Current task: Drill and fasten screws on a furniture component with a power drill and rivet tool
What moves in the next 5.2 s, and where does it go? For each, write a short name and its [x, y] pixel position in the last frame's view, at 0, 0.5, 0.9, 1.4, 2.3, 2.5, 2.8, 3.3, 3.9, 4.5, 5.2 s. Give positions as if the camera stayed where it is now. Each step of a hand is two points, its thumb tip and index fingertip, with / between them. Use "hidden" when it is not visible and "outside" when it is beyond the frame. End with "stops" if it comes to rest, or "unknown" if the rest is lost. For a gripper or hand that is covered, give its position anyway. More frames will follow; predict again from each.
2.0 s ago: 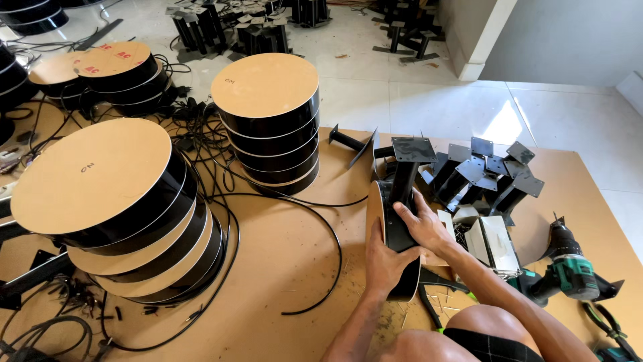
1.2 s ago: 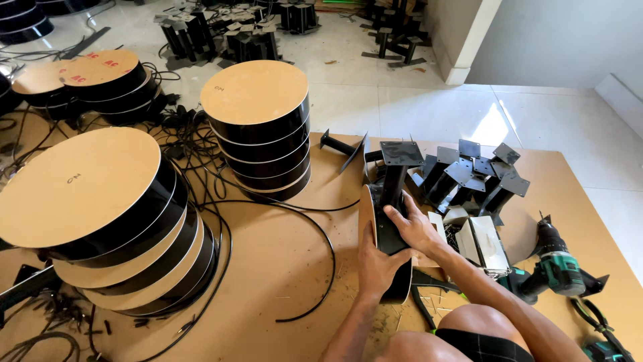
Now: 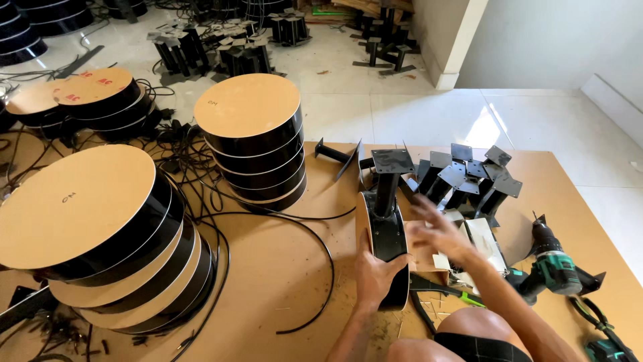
left hand: [408, 255]/[380, 233] [411, 257]/[379, 234] [412, 256]/[377, 232] [414, 251]/[368, 225] [412, 251]/[377, 231] [414, 252]/[381, 234] [413, 254]/[381, 235] [404, 264]/[365, 233] [401, 257]/[366, 231] [394, 250]/[362, 227] [394, 248]/[367, 228]
right hand: [412, 228]/[416, 193] [515, 186]/[637, 153] [492, 185]/[621, 149] [398, 250]/[387, 230] [422, 334]/[427, 293] [426, 328]/[428, 293] [421, 328]/[427, 283] [419, 323]/[426, 281] [423, 317]/[425, 294] [393, 254]/[395, 227] [398, 256]/[392, 247]

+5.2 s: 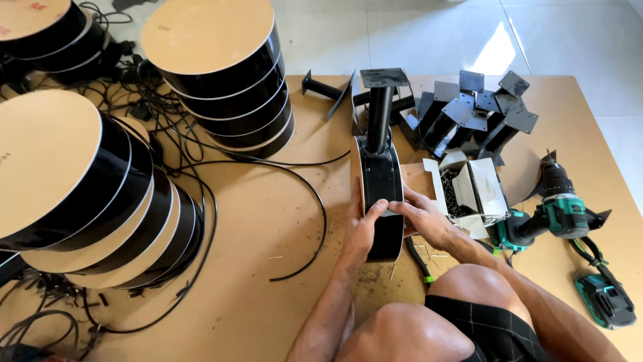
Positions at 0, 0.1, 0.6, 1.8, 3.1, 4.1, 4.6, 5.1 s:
teal and black cordless drill: [553, 214] [553, 214] [553, 214] [552, 212] [468, 190] [433, 180] stops
right hand: [390, 204]/[385, 194] [390, 204]/[384, 193] [391, 202]/[392, 176] [506, 222]/[543, 227] [463, 216]/[478, 211] [430, 205]/[438, 199] [421, 210]/[423, 192] [418, 208]/[421, 189]

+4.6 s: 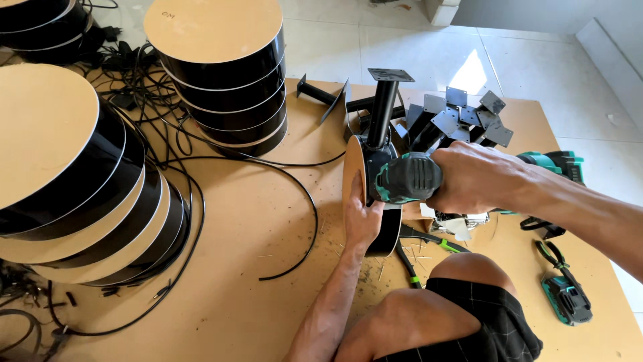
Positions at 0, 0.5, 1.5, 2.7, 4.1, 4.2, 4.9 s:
teal and black cordless drill: [442, 178] [439, 179] [429, 178] [433, 184] [435, 186] [434, 186] [519, 175]
right hand: [433, 204]/[432, 189] [429, 202]/[430, 186] [435, 200]/[437, 192] [429, 202]/[440, 195] [432, 203]/[440, 198] [432, 203]/[440, 197] [507, 210]/[494, 182]

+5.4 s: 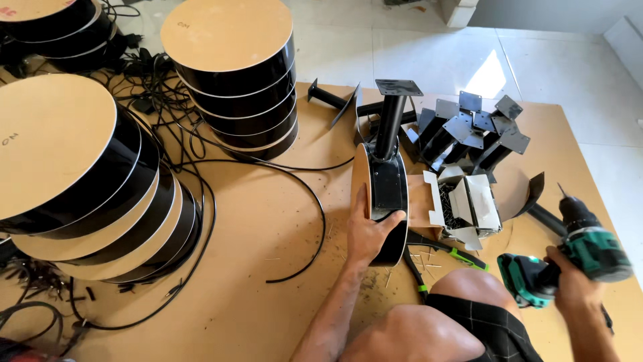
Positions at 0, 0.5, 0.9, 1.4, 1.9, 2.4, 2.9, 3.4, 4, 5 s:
teal and black cordless drill: [573, 256] [552, 245] stops
left hand: [401, 213]/[380, 188] [403, 215]/[375, 185] [403, 215]/[383, 190] [405, 223]/[367, 183] [338, 206]/[340, 197] [399, 249]/[390, 219] [393, 260]/[379, 224] [409, 245]/[366, 195] [400, 244]/[384, 204] [401, 243]/[384, 206]
right hand: [548, 247]/[558, 255] [528, 239]/[533, 243] [509, 268]/[522, 284] [398, 266]/[385, 244] [406, 205]/[394, 186] [408, 204]/[393, 188] [406, 205]/[393, 187] [402, 207]/[392, 192] [452, 207]/[445, 199] [403, 200]/[398, 195]

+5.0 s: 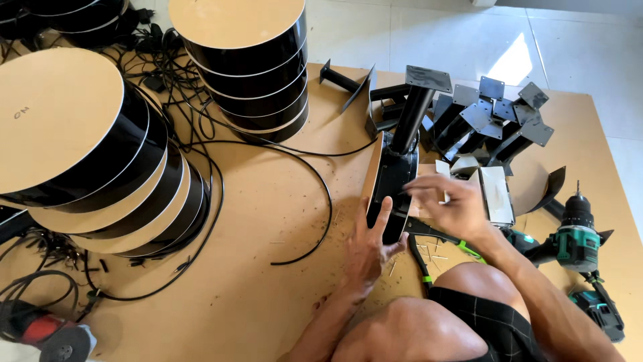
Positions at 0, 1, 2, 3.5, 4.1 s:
black rivet tool with green handles: [436, 239] [436, 239] [436, 249] [479, 208] [484, 211]
left hand: [405, 235]/[389, 197] [405, 225]/[392, 187] [408, 220]/[392, 180] [408, 219]/[394, 187] [410, 218]/[396, 186]
right hand: [409, 192]/[404, 186] [436, 218]/[428, 216] [436, 264]/[435, 241] [413, 201]/[422, 196] [410, 198]/[431, 202]

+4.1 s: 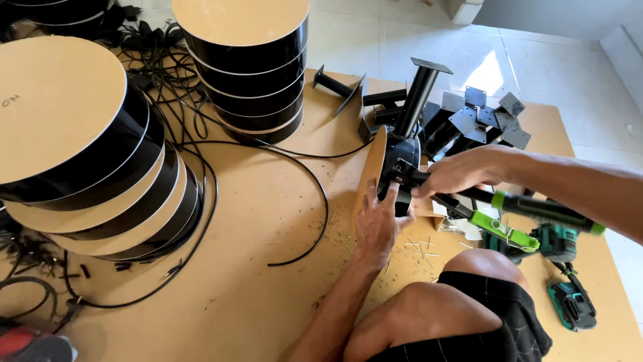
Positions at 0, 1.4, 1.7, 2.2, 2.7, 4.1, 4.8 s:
black rivet tool with green handles: [480, 201] [474, 193] [478, 205] [477, 209] [479, 208] [481, 260] [446, 248]
right hand: [412, 191]/[430, 195] [420, 194]/[432, 184] [411, 189]/[431, 199] [432, 204]/[431, 207] [414, 200]/[431, 209] [440, 241]/[451, 260] [399, 262]/[420, 240]

